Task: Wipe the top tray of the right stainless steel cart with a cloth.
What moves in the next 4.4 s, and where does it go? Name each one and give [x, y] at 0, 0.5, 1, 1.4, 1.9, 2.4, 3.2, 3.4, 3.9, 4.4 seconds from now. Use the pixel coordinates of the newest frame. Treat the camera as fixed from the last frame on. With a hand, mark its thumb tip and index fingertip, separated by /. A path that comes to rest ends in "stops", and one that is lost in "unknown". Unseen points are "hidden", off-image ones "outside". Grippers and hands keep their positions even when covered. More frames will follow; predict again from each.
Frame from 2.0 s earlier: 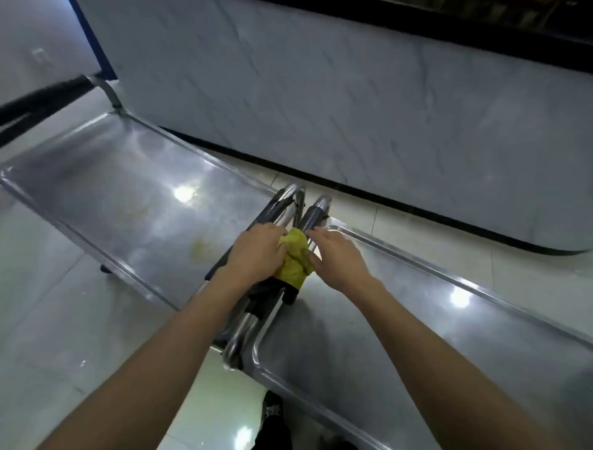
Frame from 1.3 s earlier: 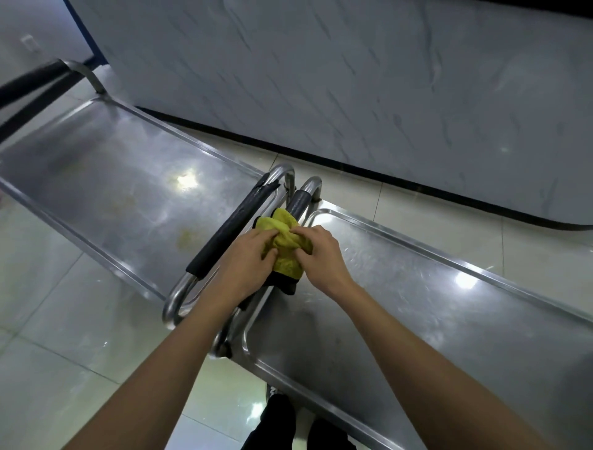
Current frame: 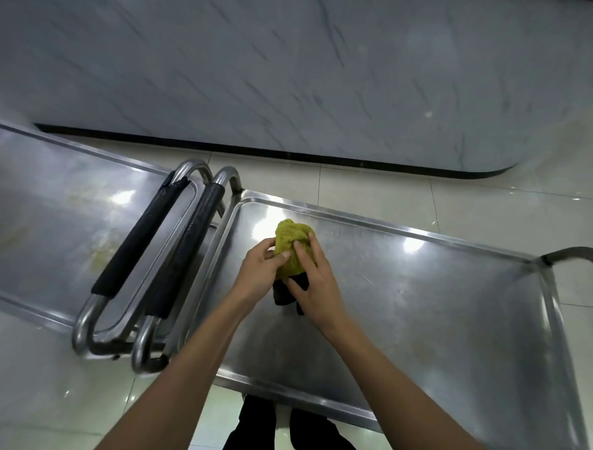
yellow cloth with black trim: [292, 255] [267, 222] [247, 212] [249, 212] [273, 219] [340, 235] [389, 248] [360, 247] [293, 244] [238, 233]
left hand: [287, 253]/[290, 240] [244, 232]/[242, 224] [236, 250]/[232, 238] [238, 251]/[232, 230] [256, 263]/[242, 238] [313, 259]/[312, 244] [324, 258]/[324, 250] [319, 261]/[323, 247] [240, 272]/[238, 261] [226, 278]/[219, 253]
right hand: [287, 279]/[296, 241] [266, 234]/[274, 210] [247, 218]/[248, 198] [244, 226]/[242, 209] [272, 233]/[267, 216] [338, 249]/[335, 228] [385, 261]/[381, 242] [356, 264]/[351, 244] [291, 260]/[285, 240] [231, 248]/[227, 237]

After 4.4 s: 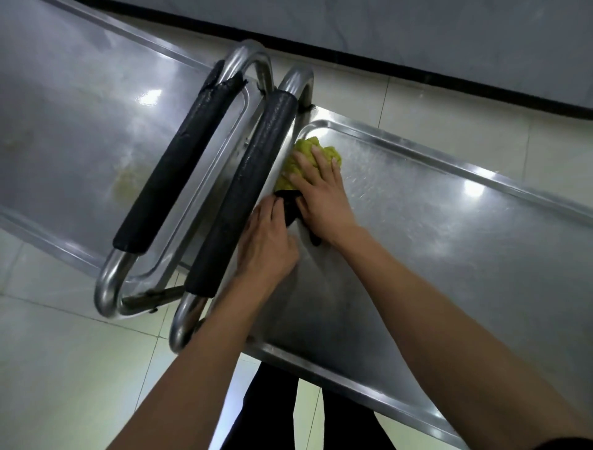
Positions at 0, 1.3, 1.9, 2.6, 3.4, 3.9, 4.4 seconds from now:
yellow cloth with black trim: [306, 174] [513, 280] [409, 250] [290, 205] [442, 282] [507, 319] [411, 290]
left hand: [286, 235]/[278, 199] [443, 274]/[438, 257] [330, 263]/[325, 243] [266, 258]/[259, 221] [401, 289]/[398, 269] [432, 307]/[429, 287] [337, 298]/[337, 273]
right hand: [296, 195]/[289, 177] [505, 304]/[496, 275] [403, 273]/[392, 246] [285, 230]/[275, 212] [438, 306]/[424, 277] [498, 344]/[486, 314] [406, 315]/[392, 286]

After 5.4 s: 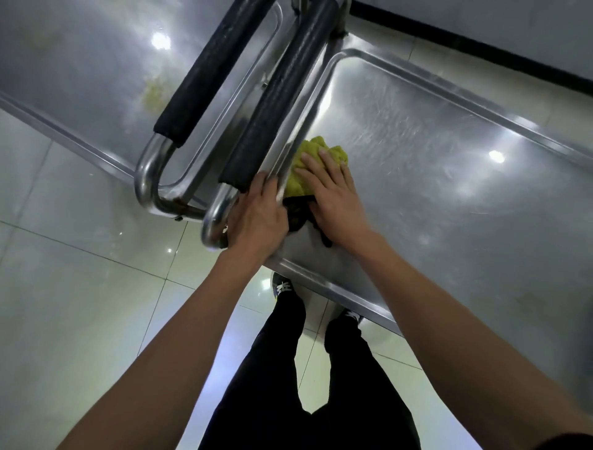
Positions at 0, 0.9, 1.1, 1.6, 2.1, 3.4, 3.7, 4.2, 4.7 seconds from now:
yellow cloth with black trim: [312, 174] [501, 289] [498, 291] [403, 250] [300, 209] [484, 330] [496, 328] [529, 250] [564, 174]
left hand: [277, 205]/[273, 179] [445, 277]/[439, 261] [438, 280]/[437, 260] [334, 263]/[334, 247] [257, 253]/[259, 216] [444, 319]/[442, 305] [465, 317]/[462, 302] [491, 244]/[482, 232] [513, 185]/[510, 172]
right hand: [316, 198]/[302, 170] [491, 316]/[496, 280] [485, 314]/[489, 282] [399, 272]/[392, 239] [291, 232]/[285, 204] [480, 354]/[477, 322] [491, 348]/[491, 313] [536, 274]/[532, 236] [566, 200]/[567, 158]

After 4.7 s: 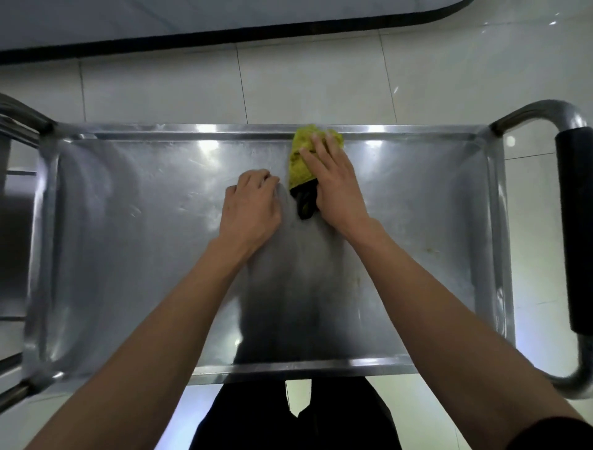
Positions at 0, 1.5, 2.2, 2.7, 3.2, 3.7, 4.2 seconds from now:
yellow cloth with black trim: [312, 163] [483, 166] [361, 178] [382, 185] [493, 204] [451, 214] [338, 223]
left hand: [272, 197]/[272, 181] [368, 190]/[361, 179] [306, 203]/[310, 182] [326, 203]/[323, 184] [393, 211]/[387, 192] [364, 213]/[368, 195] [299, 237]/[303, 216]
right hand: [327, 185]/[306, 149] [474, 168]/[483, 142] [349, 187]/[352, 160] [376, 198]/[378, 166] [485, 209]/[496, 182] [439, 221]/[448, 193] [328, 241]/[328, 205]

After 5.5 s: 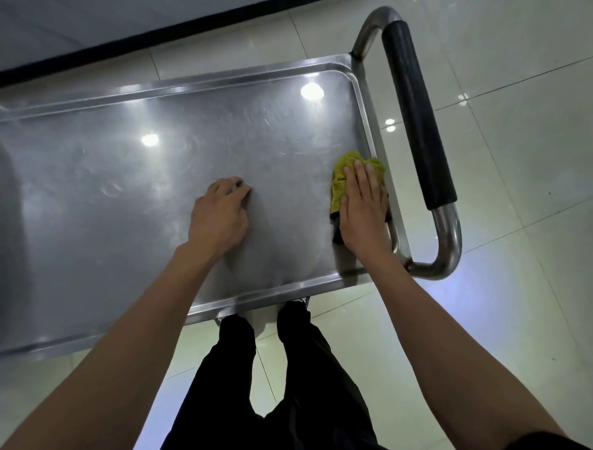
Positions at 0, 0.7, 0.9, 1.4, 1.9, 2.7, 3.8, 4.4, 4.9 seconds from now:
yellow cloth with black trim: [358, 188] [213, 225] [190, 236] [291, 241] [379, 223] [302, 275] [354, 258] [360, 232] [336, 127]
left hand: [238, 206]/[244, 187] [150, 247]/[164, 214] [147, 251]/[168, 219] [241, 270]/[247, 245] [283, 266]/[280, 239] [235, 276]/[246, 260] [274, 247]/[283, 229] [290, 170]/[293, 152] [295, 181]/[289, 160]
right hand: [346, 199]/[351, 168] [208, 244]/[199, 208] [187, 256]/[173, 221] [288, 258]/[282, 222] [371, 245]/[373, 203] [294, 296]/[293, 257] [351, 273]/[349, 238] [349, 245]/[356, 213] [323, 140]/[331, 107]

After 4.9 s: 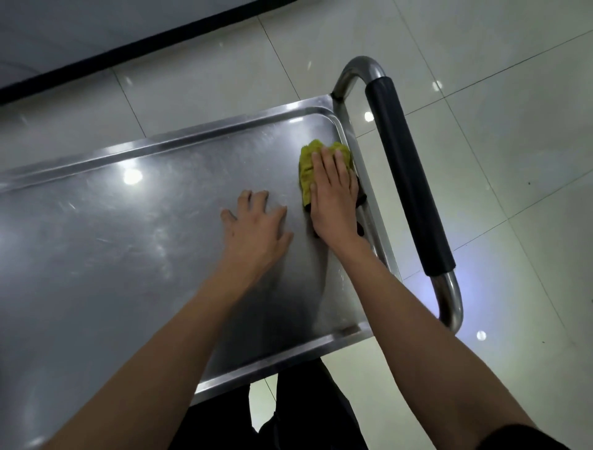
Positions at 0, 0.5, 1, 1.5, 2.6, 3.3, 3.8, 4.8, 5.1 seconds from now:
yellow cloth with black trim: [326, 174] [313, 134] [340, 251] [349, 298] [277, 140] [307, 292] [295, 280] [246, 169] [263, 236]
left hand: [288, 234]/[280, 211] [290, 245]/[282, 202] [290, 244]/[283, 203] [291, 244]/[283, 203] [257, 236]/[245, 192] [256, 238]/[242, 197] [249, 230]/[223, 192] [224, 244]/[214, 197] [224, 246]/[213, 205]
right hand: [313, 189]/[319, 153] [303, 151]/[303, 112] [331, 267]/[332, 234] [341, 315]/[342, 280] [273, 154]/[264, 117] [303, 312]/[297, 278] [290, 294]/[283, 261] [243, 183]/[233, 148] [259, 251]/[251, 217]

